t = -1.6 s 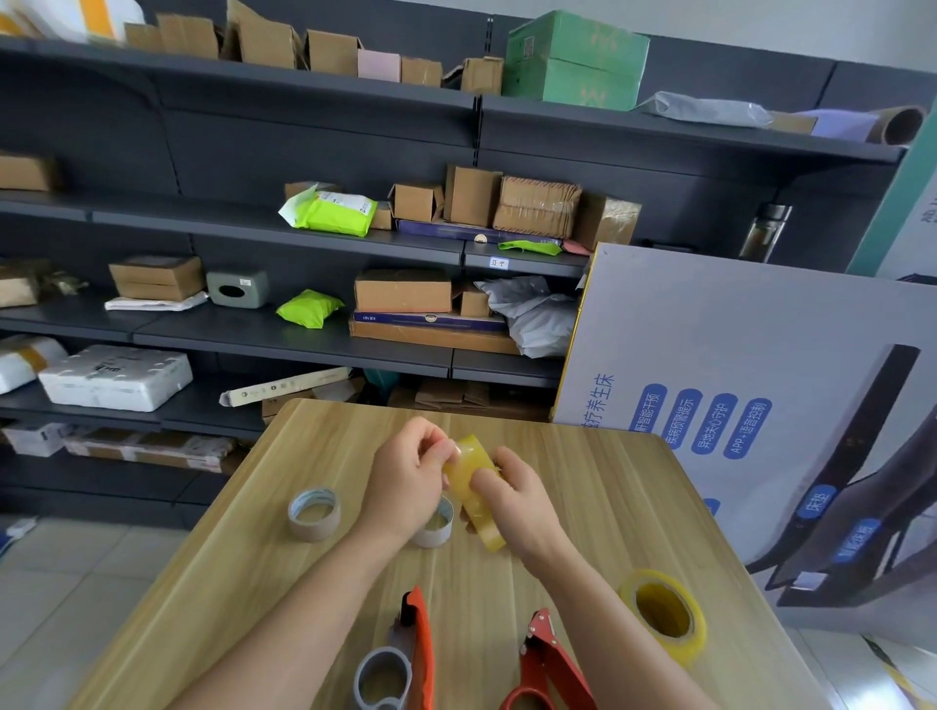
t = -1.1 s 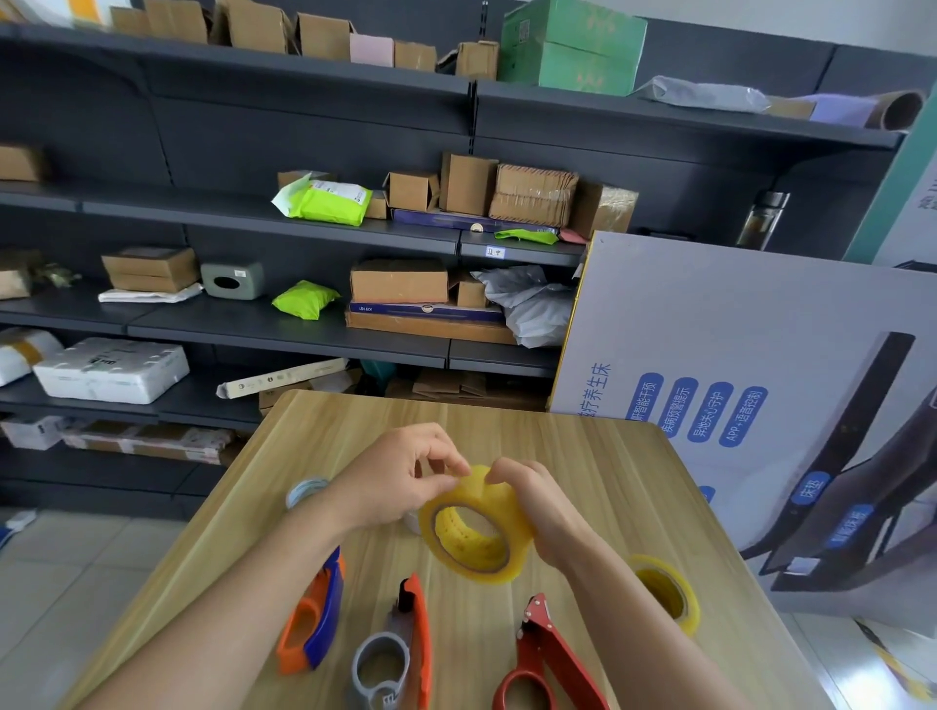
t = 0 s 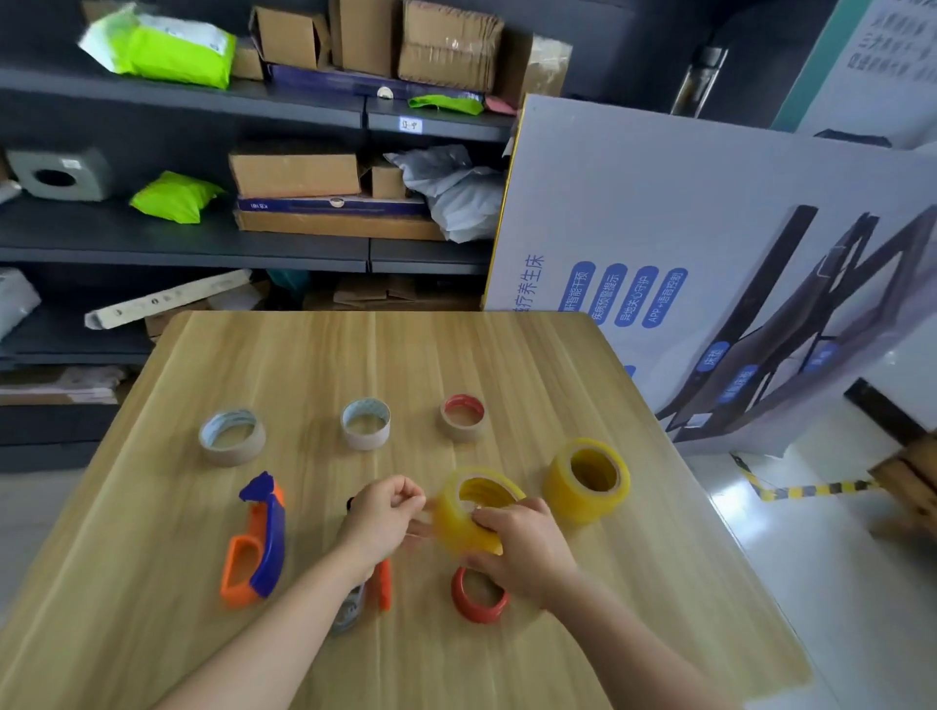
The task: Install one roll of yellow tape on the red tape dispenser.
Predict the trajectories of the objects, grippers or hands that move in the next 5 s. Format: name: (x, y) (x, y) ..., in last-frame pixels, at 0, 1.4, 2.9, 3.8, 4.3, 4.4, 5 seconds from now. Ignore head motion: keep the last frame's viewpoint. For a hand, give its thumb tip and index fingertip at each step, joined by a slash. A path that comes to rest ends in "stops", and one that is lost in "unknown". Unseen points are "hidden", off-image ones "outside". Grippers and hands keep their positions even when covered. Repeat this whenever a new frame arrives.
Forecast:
yellow tape roll: (477, 511) (479, 564) (433, 481) (389, 488) (390, 491) (396, 488) (400, 496)
red tape dispenser: (485, 583) (485, 583) (469, 506) (424, 486) (368, 463) stops
left hand: (418, 497)/(422, 507) (427, 554)/(438, 571) (388, 385)/(398, 406) (344, 384)/(352, 404) (334, 367)/(340, 389) (326, 356)/(336, 378) (355, 334)/(356, 352)
right hand: (456, 553)/(475, 532) (459, 599)/(482, 601) (423, 484)/(415, 483) (373, 509)/(366, 485) (366, 510)/(367, 502) (369, 465)/(369, 488) (362, 458)/(365, 491)

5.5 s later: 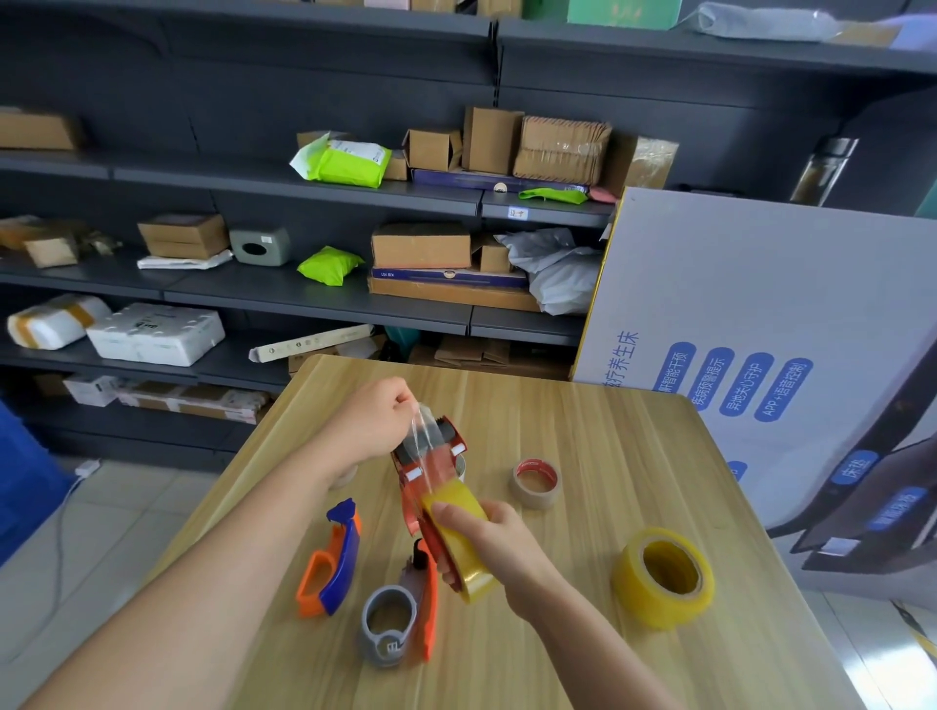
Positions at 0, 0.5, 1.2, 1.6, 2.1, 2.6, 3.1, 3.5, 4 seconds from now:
yellow tape roll: (460, 537) (440, 543) (451, 543) (463, 535) (463, 532) (456, 549) (456, 540) (453, 529) (471, 508)
red tape dispenser: (430, 495) (417, 493) (419, 497) (436, 489) (434, 489) (421, 502) (419, 490) (414, 483) (434, 467)
left hand: (407, 398)/(413, 416) (383, 395)/(389, 408) (423, 368)/(426, 387) (403, 372)/(407, 391) (405, 354)/(403, 366) (376, 364)/(375, 382) (352, 336)/(357, 354) (340, 332)/(345, 350) (367, 427)/(386, 417)
right hand: (430, 505)/(440, 518) (406, 545)/(415, 536) (418, 521)/(418, 533) (437, 514)/(436, 529) (435, 513)/(440, 524) (432, 527)/(446, 530) (435, 539)/(429, 537) (449, 504)/(444, 530) (481, 470)/(452, 514)

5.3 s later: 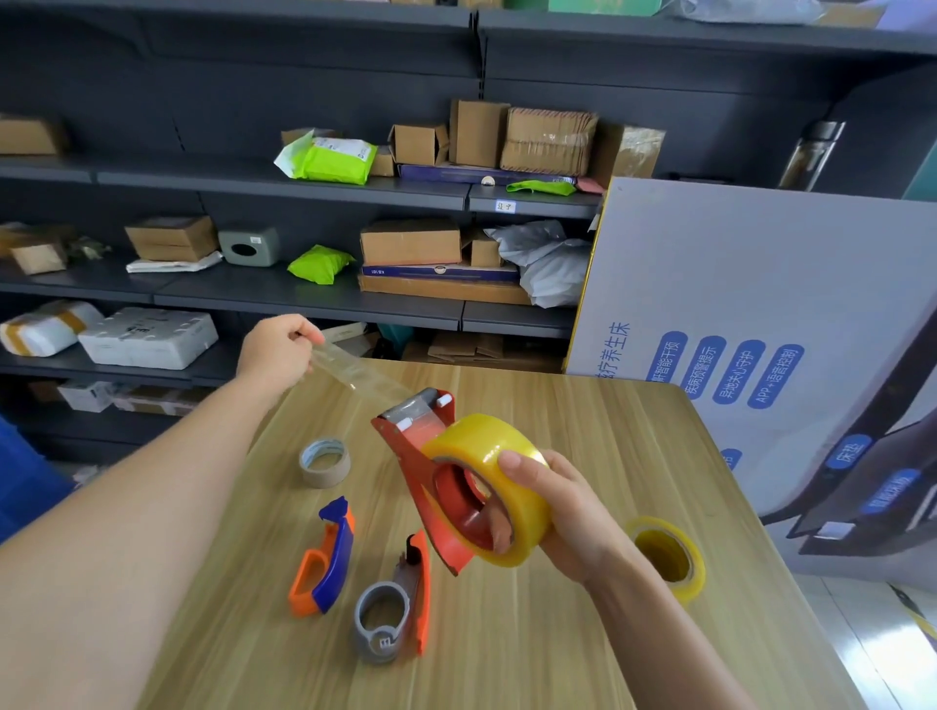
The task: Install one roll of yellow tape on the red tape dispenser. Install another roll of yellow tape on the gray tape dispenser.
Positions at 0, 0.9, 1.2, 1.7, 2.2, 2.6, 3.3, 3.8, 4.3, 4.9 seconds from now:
yellow tape roll: (483, 489) (506, 431) (510, 435) (530, 453) (525, 552) (544, 687) outside outside outside outside
red tape dispenser: (433, 480) (465, 432) (475, 441) (501, 464) (503, 576) outside outside outside outside (552, 694)
left hand: (290, 339)/(319, 346) (448, 466)/(463, 471) (452, 465)/(475, 472) (494, 495)/(512, 509) (494, 625)/(511, 637) outside outside outside outside (554, 676)/(544, 652)
right hand: (492, 458)/(479, 501) (518, 390)/(486, 431) (523, 396)/(488, 431) (545, 414)/(509, 447) (526, 532)/(498, 565) (534, 673)/(511, 697) outside outside outside (606, 678)/(612, 645)

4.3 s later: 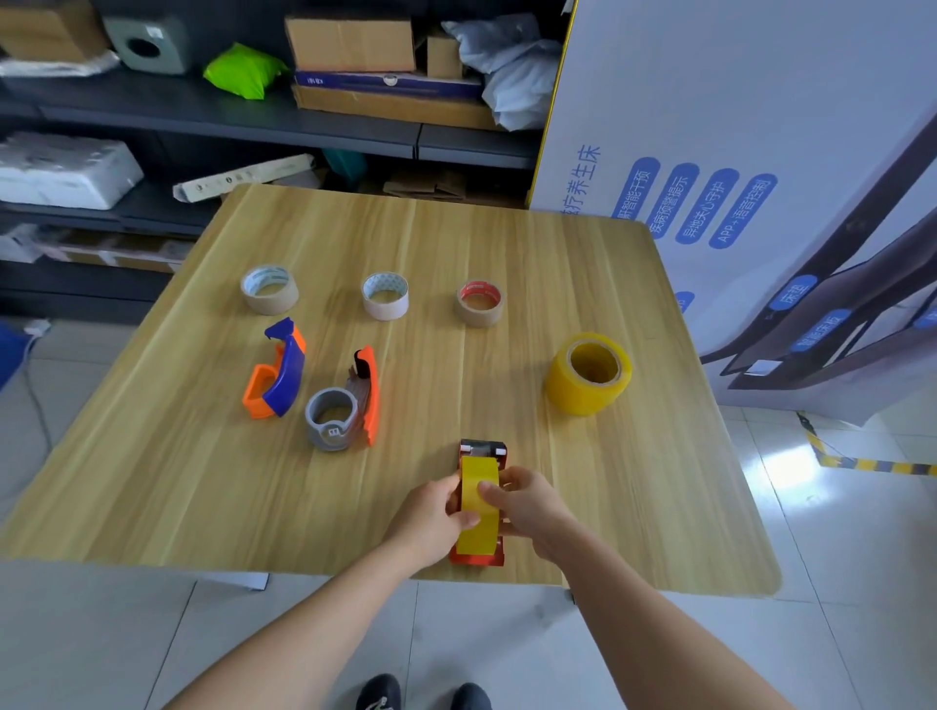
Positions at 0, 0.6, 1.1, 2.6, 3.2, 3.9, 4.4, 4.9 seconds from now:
yellow tape roll: (479, 505) (481, 470) stops
red tape dispenser: (479, 504) (482, 465) stops
yellow tape roll: (591, 369) (591, 369) (591, 362) (544, 286) (538, 266) (509, 239) (487, 244) (448, 260)
left hand: (482, 506)/(475, 473) (479, 444)/(473, 429) (533, 373)/(537, 363) (532, 246)/(541, 236) (520, 254)/(512, 225) (476, 235)/(496, 236) (462, 173)/(478, 164) (380, 135)/(400, 158)
right hand: (480, 479)/(491, 477) (526, 445)/(536, 426) (582, 386)/(588, 367) (582, 241)/(561, 253) (562, 212)/(539, 232) (502, 209)/(487, 215) (471, 219)/(466, 226) (434, 280)/(421, 239)

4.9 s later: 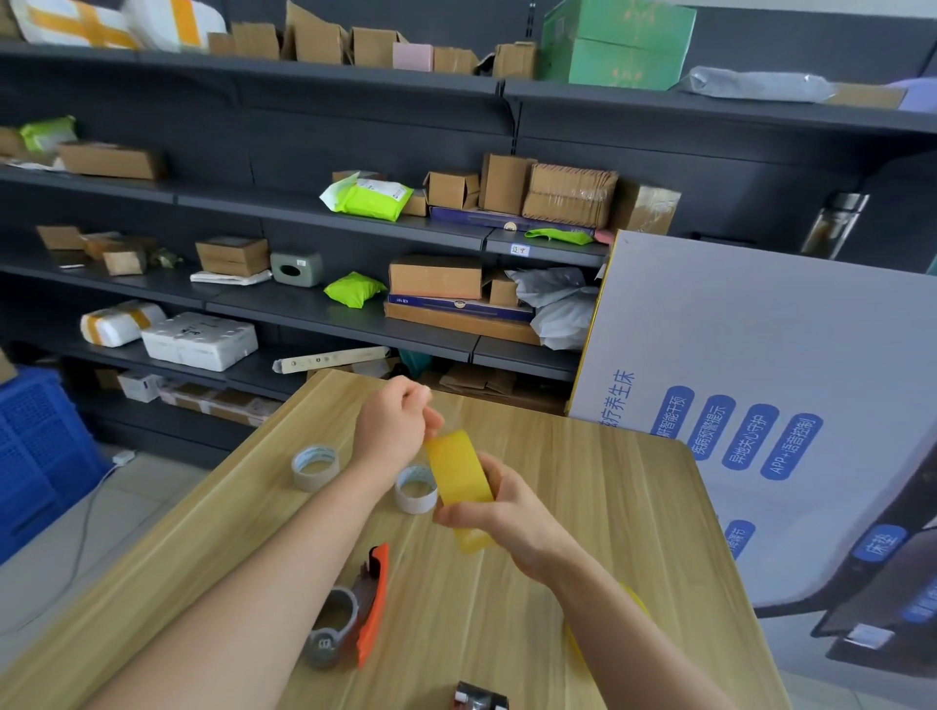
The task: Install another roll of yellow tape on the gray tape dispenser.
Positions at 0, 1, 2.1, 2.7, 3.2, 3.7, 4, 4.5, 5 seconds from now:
yellow tape roll: (461, 489) (402, 519) (326, 586) (325, 607) (324, 597) (330, 613) (327, 620) (330, 621) (314, 522)
gray and orange tape dispenser: (348, 612) (348, 612) (348, 612) (348, 612) (353, 598) (362, 606) (360, 614) (372, 612) (344, 544)
left hand: (419, 386)/(431, 404) (326, 444)/(333, 443) (273, 481)/(268, 486) (318, 563)/(331, 558) (319, 554)/(331, 546) (327, 573)/(327, 569) (327, 575)/(323, 586) (312, 573)/(322, 582) (300, 480)/(322, 506)
right hand: (437, 519)/(436, 473) (390, 556)/(391, 523) (305, 624)/(313, 587) (315, 694)/(311, 646) (305, 646)/(364, 552) (328, 665)/(368, 583) (315, 651)/(366, 577) (328, 657)/(328, 641) (294, 566)/(304, 539)

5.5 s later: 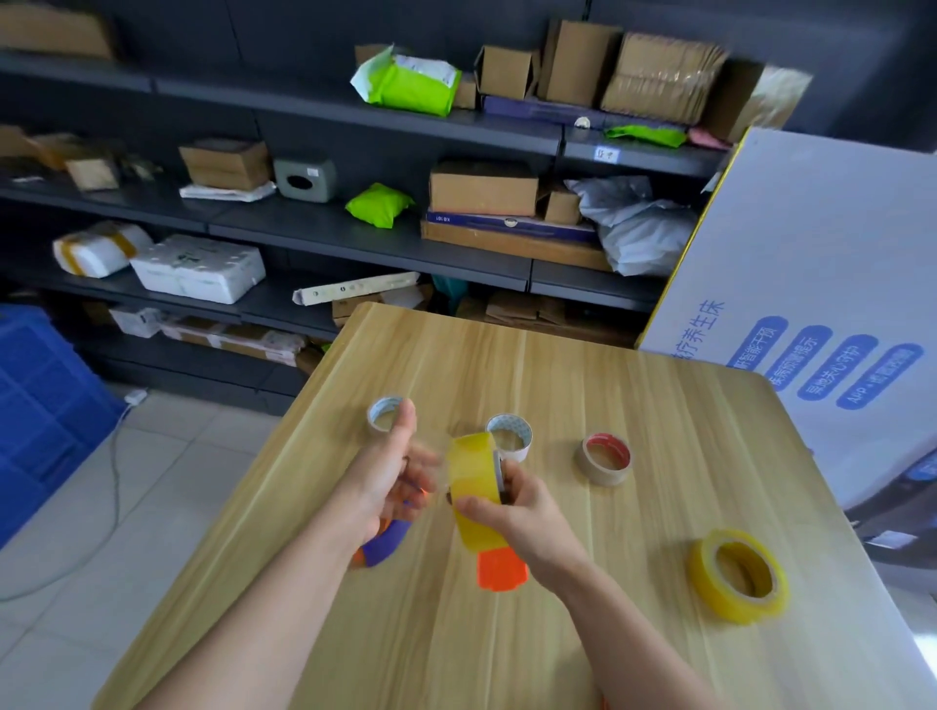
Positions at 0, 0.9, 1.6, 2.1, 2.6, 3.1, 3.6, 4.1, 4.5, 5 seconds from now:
yellow tape roll: (477, 490) (467, 467) (473, 473) (489, 480) (489, 461) (477, 464) (487, 454) (489, 457) (461, 441) (494, 419)
gray and orange tape dispenser: (498, 520) (493, 483) (448, 430) (458, 431) (453, 410) (455, 404) (463, 400) (465, 401) (454, 382) (469, 370)
left hand: (410, 397)/(447, 462) (432, 419)/(466, 392) (487, 470)/(485, 345) (469, 480)/(486, 323) (451, 348)/(473, 347) (487, 368)/(487, 349) (476, 365)/(485, 334) (485, 368)/(487, 334) (436, 311)/(466, 326) (493, 382)/(467, 293)
right hand: (457, 504)/(461, 480) (443, 491)/(467, 473) (445, 514)/(441, 446) (481, 442)/(461, 445) (490, 421)/(460, 427) (479, 421)/(450, 424) (511, 387)/(465, 414) (505, 375)/(470, 410) (454, 478)/(440, 410) (484, 380)/(466, 386)

